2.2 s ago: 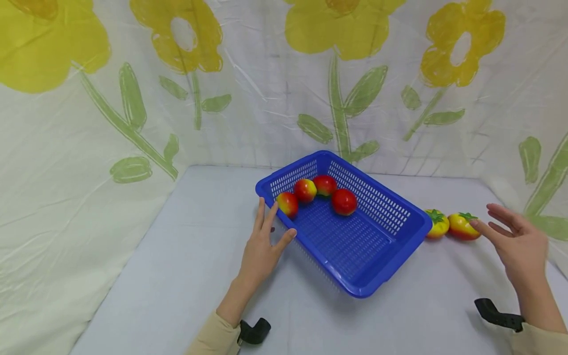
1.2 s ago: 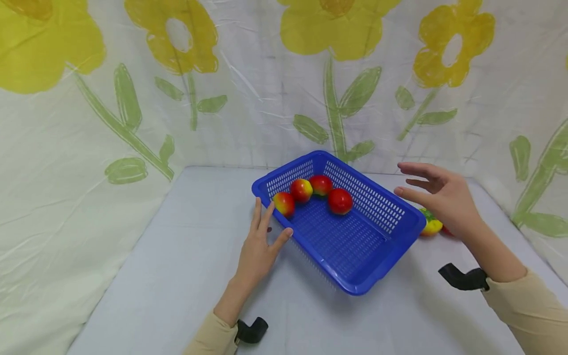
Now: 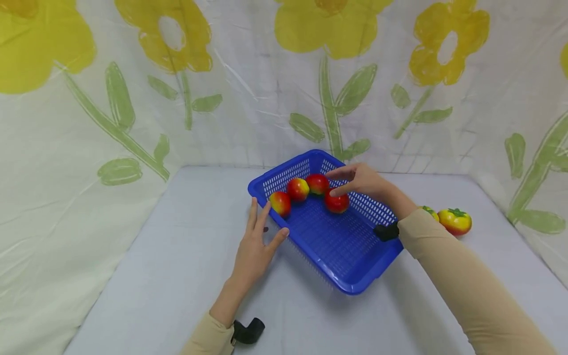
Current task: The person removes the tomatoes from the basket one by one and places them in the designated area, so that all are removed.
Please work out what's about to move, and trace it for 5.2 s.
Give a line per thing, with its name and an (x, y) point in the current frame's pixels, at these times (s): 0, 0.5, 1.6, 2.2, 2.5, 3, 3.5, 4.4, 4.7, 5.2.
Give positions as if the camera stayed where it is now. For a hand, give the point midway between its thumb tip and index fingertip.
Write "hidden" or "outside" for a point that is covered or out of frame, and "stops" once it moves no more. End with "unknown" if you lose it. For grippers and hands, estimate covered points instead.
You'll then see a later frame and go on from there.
red and yellow tomato: (335, 201) (336, 201) (315, 210) (307, 214) (307, 215) (305, 211) (305, 207) (303, 205) (303, 204) (306, 198)
right hand: (326, 184) (324, 189) (306, 205) (302, 214) (302, 214) (301, 210) (300, 206) (299, 202) (299, 201) (301, 196)

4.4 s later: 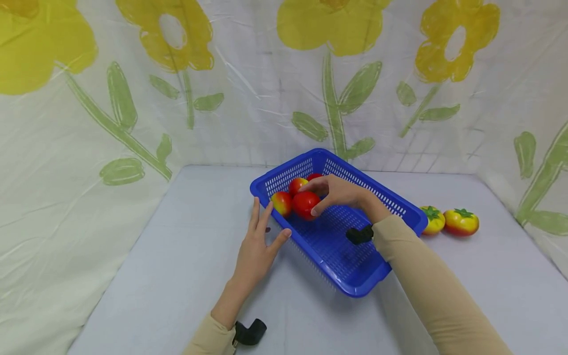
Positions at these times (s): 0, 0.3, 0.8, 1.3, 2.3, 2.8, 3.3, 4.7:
red and yellow tomato: (306, 205) (306, 204) (309, 198) (322, 185) (342, 184) (361, 183) (391, 184) (454, 190)
right hand: (302, 203) (302, 201) (304, 196) (316, 183) (335, 183) (357, 181) (389, 183) (450, 188)

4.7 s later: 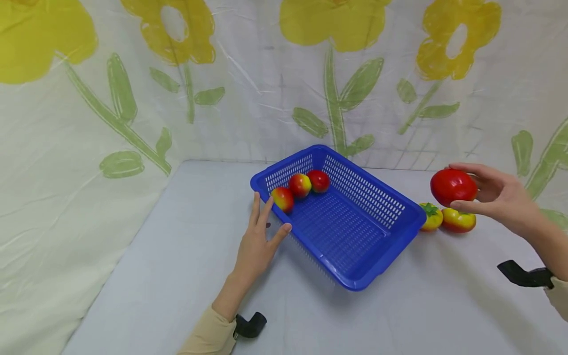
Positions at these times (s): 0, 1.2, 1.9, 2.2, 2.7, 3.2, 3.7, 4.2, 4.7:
red and yellow tomato: (453, 187) (488, 206) (495, 211) (498, 211) (500, 216) (500, 222) (491, 225) stops
right hand: (449, 185) (479, 201) (486, 205) (490, 204) (496, 207) (492, 214) (482, 220) (485, 218) (489, 218)

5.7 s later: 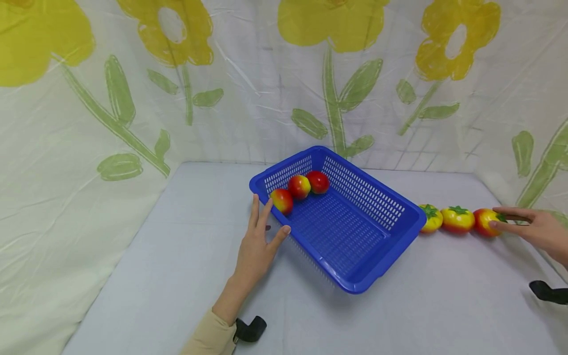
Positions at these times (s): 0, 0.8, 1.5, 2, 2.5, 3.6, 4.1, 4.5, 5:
right hand: (493, 215) (489, 213) (500, 204) (492, 199) (478, 193) (407, 165) (370, 161) (350, 163) (319, 164)

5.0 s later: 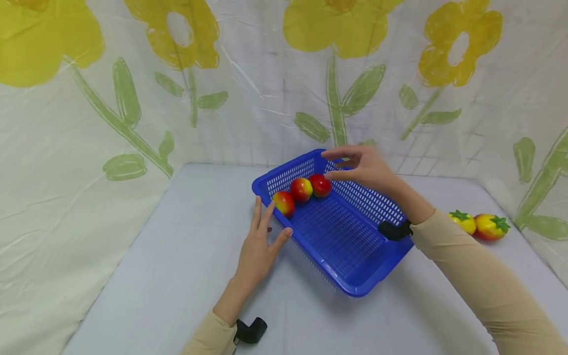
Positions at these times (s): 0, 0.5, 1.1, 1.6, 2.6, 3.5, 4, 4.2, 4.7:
right hand: (322, 166) (294, 177) (282, 193) (280, 203) (279, 206) (280, 207) (281, 201) stops

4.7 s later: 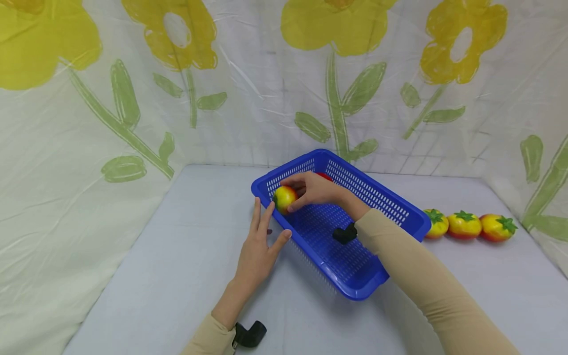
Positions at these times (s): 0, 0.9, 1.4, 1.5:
red and yellow tomato: (285, 198) (286, 196) (292, 183) (294, 179)
right hand: (281, 197) (281, 194) (286, 181) (287, 177)

